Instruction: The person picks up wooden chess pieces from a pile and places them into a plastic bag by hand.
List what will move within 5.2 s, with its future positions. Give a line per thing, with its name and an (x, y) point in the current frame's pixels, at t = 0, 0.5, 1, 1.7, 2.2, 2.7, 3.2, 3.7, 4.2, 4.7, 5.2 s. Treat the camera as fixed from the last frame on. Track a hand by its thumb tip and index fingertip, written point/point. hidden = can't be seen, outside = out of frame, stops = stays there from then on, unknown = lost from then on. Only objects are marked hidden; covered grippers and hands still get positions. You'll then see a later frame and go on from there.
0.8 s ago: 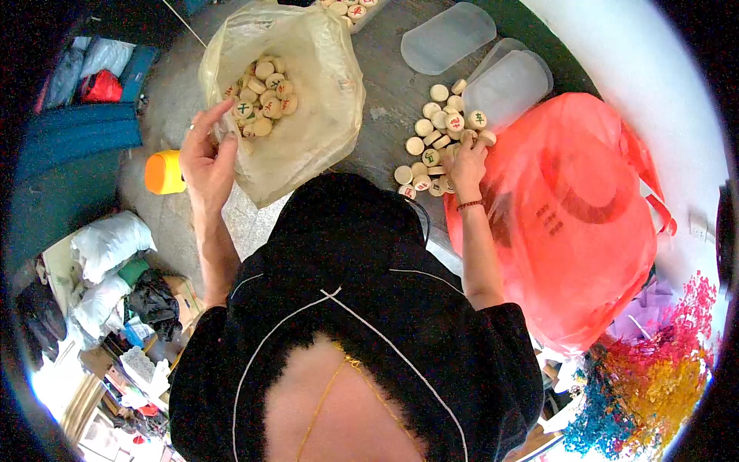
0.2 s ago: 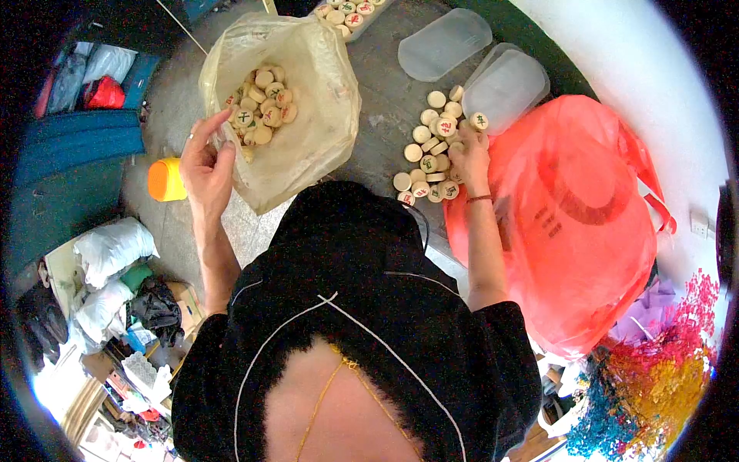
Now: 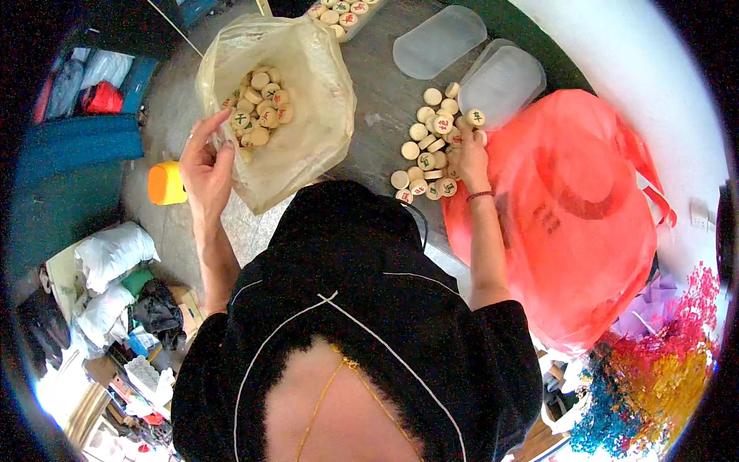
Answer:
handful of round wooden chess pieces: (463, 135) (460, 137) (473, 142) (478, 120) (482, 113) (477, 112) (480, 109) (474, 111) (465, 114) (466, 115) (471, 98)
right hand: (452, 152)/(465, 124) (447, 144)/(456, 128) (497, 124)/(481, 118) (467, 122)/(477, 120) (469, 117)/(479, 112) (471, 112)/(480, 106) (472, 109)/(478, 100) (469, 112)/(475, 102) (461, 118)/(465, 102) (462, 119)/(465, 102) (461, 93)/(460, 98)

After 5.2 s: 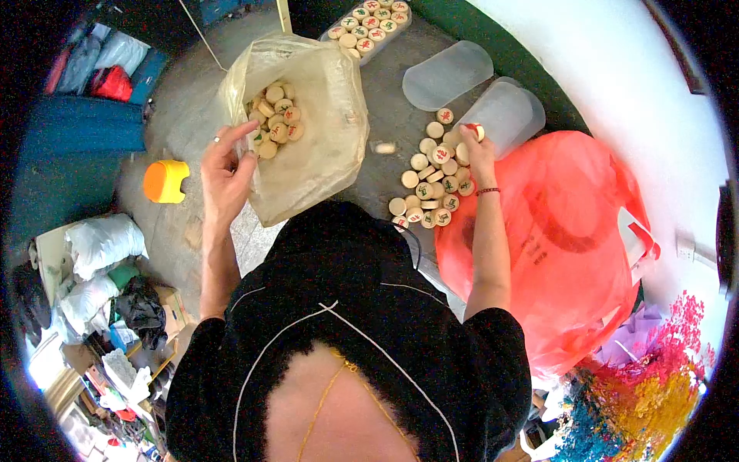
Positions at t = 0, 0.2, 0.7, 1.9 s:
yellowish plastic bag of chess pieces: (294, 124) (295, 125) (296, 132) (221, 177)
handful of round wooden chess pieces: (472, 134) (419, 135) hidden (232, 273)
left hand: (248, 156)/(254, 124) (248, 155)/(255, 123) (241, 159)/(248, 129) (222, 279)/(228, 263)
right hand: (463, 129)/(462, 132) (407, 137)/(413, 132) (336, 180)/(335, 159) (226, 278)/(229, 273)

